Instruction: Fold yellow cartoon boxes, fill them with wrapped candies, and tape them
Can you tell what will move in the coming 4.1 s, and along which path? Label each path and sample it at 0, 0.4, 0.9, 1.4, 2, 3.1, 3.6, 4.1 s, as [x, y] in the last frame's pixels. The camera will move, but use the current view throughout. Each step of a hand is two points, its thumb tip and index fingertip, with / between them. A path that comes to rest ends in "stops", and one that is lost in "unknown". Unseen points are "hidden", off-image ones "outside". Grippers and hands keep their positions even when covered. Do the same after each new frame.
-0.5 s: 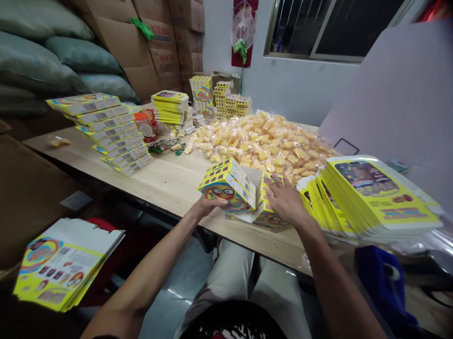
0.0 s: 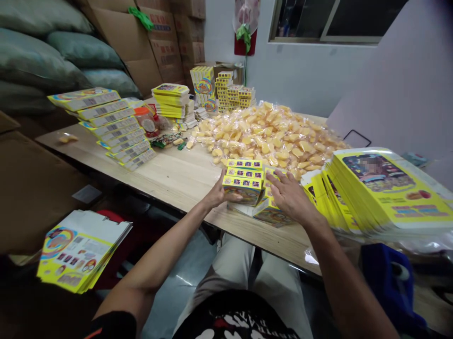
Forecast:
bunch of small yellow cartoon boxes: [243, 182] [243, 189] [236, 185] [234, 172] [237, 173] hidden [241, 175] [241, 175]
bunch of small yellow cartoon boxes: [91, 102] [91, 102] [91, 102] [91, 102] [91, 102] hidden [146, 116] [260, 192]
left hand: [242, 201]/[241, 181] [238, 208]/[240, 177] [234, 199]/[239, 185] [236, 186]/[241, 170] [242, 194]/[238, 167] unknown
right hand: [271, 188]/[266, 174] [270, 186]/[266, 173] [271, 184]/[267, 173] [269, 187]/[265, 172] [239, 189]/[237, 161] unknown

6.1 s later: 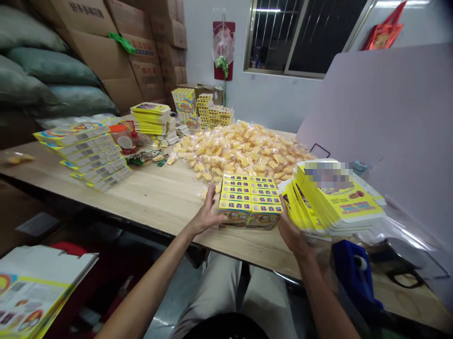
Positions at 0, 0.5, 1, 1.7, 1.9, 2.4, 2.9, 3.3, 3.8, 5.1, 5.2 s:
bunch of small yellow cartoon boxes: [234, 207] [229, 200] hidden hidden hidden hidden hidden hidden hidden hidden hidden
cartoon display box with white sides: [250, 203] [248, 203] [234, 206] stops
clear plastic bag: hidden hidden hidden hidden [311, 304] [308, 283] [278, 323] [300, 335] [265, 321] [258, 242] [261, 255]
blue tape dispenser: [355, 276] [355, 276] [355, 276] [355, 276] [355, 276] [344, 256] [362, 274] stops
left hand: [227, 215]/[214, 183] [235, 207]/[233, 195] unknown

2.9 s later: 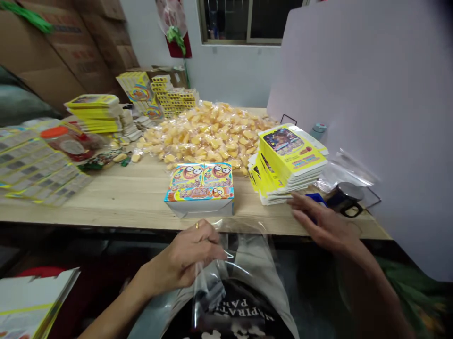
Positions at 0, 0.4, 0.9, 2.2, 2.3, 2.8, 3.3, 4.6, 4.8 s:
clear plastic bag: [234, 273] [249, 276] [232, 276] [223, 215] [226, 226] [223, 224] [215, 240] [208, 250] [209, 251]
left hand: [212, 256]/[225, 259] [176, 338]/outside [214, 286]/[220, 281] [209, 221]/[212, 218] [218, 231]/[218, 221] [205, 210]/[209, 213] [206, 213]/[214, 214] [203, 219]/[209, 217] [200, 219]/[205, 220]
right hand: [293, 211]/[291, 193] [232, 228]/[222, 229] [230, 241]/[215, 217] [235, 203]/[235, 197] [233, 206]/[239, 214] [239, 207]/[243, 212] [210, 213]/[208, 216] [209, 217]/[203, 224] [212, 212]/[207, 216]

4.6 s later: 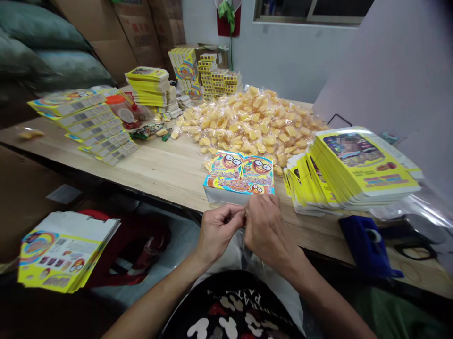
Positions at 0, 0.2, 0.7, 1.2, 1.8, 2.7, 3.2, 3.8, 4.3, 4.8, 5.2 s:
clear plastic bag: [249, 247] [252, 249] [253, 225] [236, 209] [241, 232] [227, 219] [227, 228] [234, 223] [235, 219] [227, 205] [236, 205]
left hand: [246, 213]/[250, 211] [245, 213]/[249, 214] [209, 192]/[211, 192] [204, 180]/[204, 179] [198, 192]/[209, 177] [197, 181]/[197, 167] [194, 189]/[198, 185] [205, 178]/[206, 177] [210, 179]/[205, 169] [213, 179]/[206, 168] [215, 178]/[206, 167]
right hand: [253, 213]/[246, 218] [257, 208]/[252, 211] [322, 212]/[322, 219] unknown

